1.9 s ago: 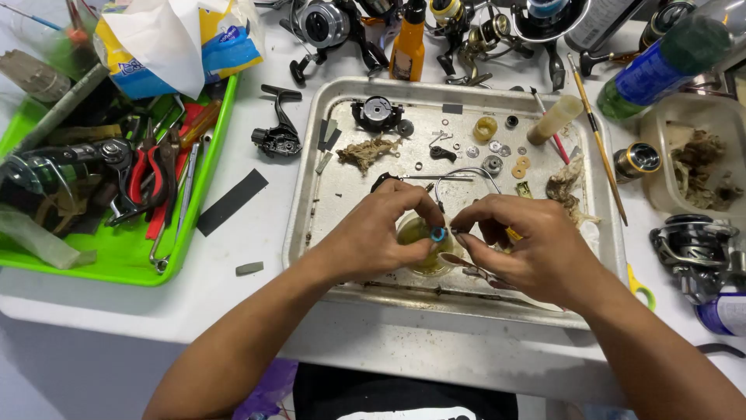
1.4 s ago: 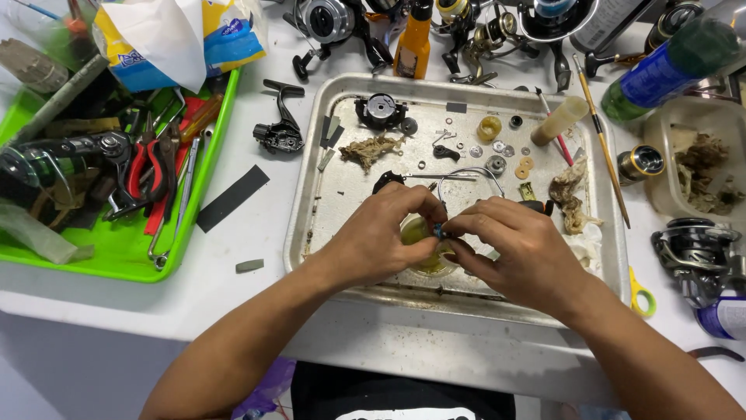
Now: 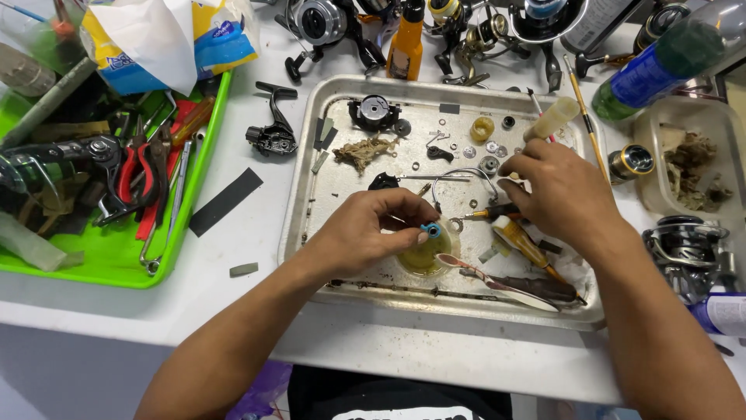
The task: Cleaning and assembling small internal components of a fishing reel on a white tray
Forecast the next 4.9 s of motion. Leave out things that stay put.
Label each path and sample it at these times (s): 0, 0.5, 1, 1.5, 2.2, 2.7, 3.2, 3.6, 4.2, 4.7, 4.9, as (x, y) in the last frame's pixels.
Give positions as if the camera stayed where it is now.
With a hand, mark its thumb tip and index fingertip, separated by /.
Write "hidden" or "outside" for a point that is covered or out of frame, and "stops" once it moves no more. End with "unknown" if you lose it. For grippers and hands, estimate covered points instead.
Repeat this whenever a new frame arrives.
short thin gray rod: (424, 189) (424, 189) (442, 197) (461, 206) (447, 217) (441, 222) (444, 224) (444, 223) (447, 228) hidden hidden
right hand: (503, 186)/(507, 175) (515, 178)/(523, 162) (430, 187)/(422, 185) (480, 216)/(477, 197) (459, 222)/(457, 213) (445, 233)/(451, 220) (444, 230)/(464, 226) (446, 234)/(462, 227) (448, 234)/(460, 224) (446, 230)/(477, 230) (443, 223)/(483, 232)

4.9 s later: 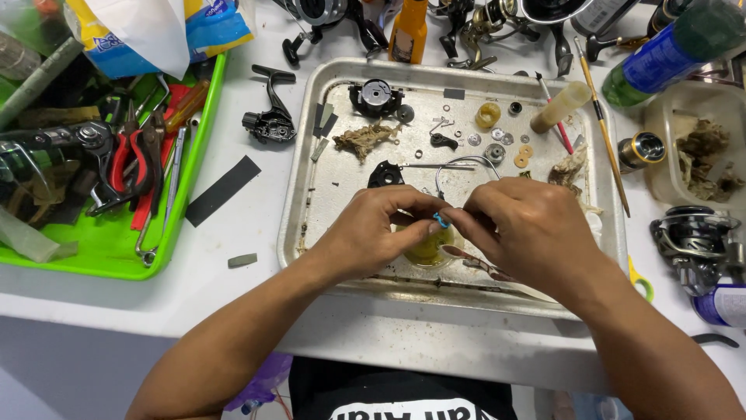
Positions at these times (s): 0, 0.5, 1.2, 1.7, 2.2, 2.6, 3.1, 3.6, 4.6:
small blue ring-shaped reel part: (441, 219) (436, 218) (433, 219) (434, 218) (426, 216) (423, 226) (419, 237) hidden hidden
left hand: (433, 224)/(447, 207) (442, 235)/(449, 208) (440, 236)/(448, 211) (436, 236)/(446, 210) (428, 231)/(434, 213) (422, 242)/(417, 227) (415, 250)/(414, 234) (417, 244)/(415, 225) (421, 243)/(417, 224)
right hand: (445, 212)/(486, 222) (445, 220)/(472, 222) (436, 230)/(473, 229) (448, 229)/(452, 214) (440, 218)/(470, 235) (433, 228)/(451, 232) (438, 240)/(450, 225) (455, 237)/(432, 226) (443, 238)/(435, 216)

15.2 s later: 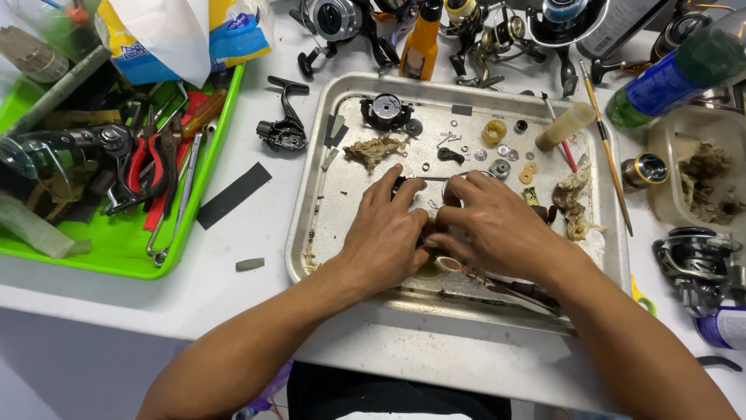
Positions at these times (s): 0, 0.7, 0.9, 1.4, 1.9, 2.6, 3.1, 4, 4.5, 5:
small blue ring-shaped reel part: hidden hidden hidden (424, 240) (423, 240) (424, 240) (423, 239) (444, 229) stops
left hand: (419, 249)/(416, 231) (420, 249)/(417, 229) (422, 249)/(416, 231) (418, 249)/(415, 232) (420, 249)/(414, 231) (422, 251)/(413, 235) (423, 249)/(413, 231) (444, 241)/(444, 218) stops
right hand: (437, 239)/(444, 229) (435, 239)/(436, 226) (428, 234)/(436, 229) (437, 243)/(446, 233) (435, 234)/(455, 232) (448, 225)/(472, 226) (445, 240)/(453, 230) (477, 230)/(485, 211) (473, 229)/(482, 210) (478, 225)/(491, 210)

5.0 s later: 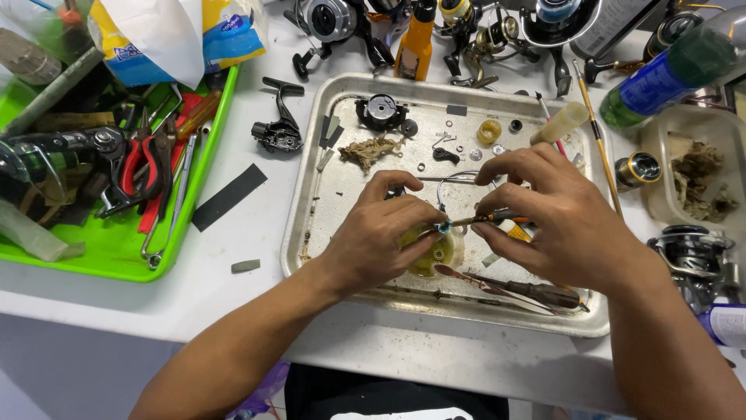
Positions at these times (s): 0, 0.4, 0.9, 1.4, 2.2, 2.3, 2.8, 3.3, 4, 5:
small blue ring-shaped reel part: (443, 226) (442, 226) (440, 230) (439, 231) (436, 223) (432, 218) (434, 221) (424, 217) (432, 222) (435, 229)
short thin gray rod: (464, 222) (463, 222) (469, 225) (470, 224) (473, 222) (475, 223) (476, 220) (480, 222) (474, 255) (474, 255)
left hand: (442, 242)/(443, 218) (445, 241)/(441, 222) (439, 246)/(440, 219) (435, 244)/(443, 217) (439, 236)/(439, 215) (437, 232)/(434, 210) (438, 242)/(430, 218) (432, 231)/(423, 212) (433, 239)/(433, 221) (431, 245)/(434, 216)
right hand: (474, 227)/(486, 211) (474, 230)/(483, 213) (474, 234)/(486, 216) (471, 234)/(485, 218) (477, 232)/(492, 215) (479, 232)/(494, 216) (486, 225)/(500, 213) (492, 235)/(494, 222) (566, 255)/(562, 228) (584, 248)/(583, 231)

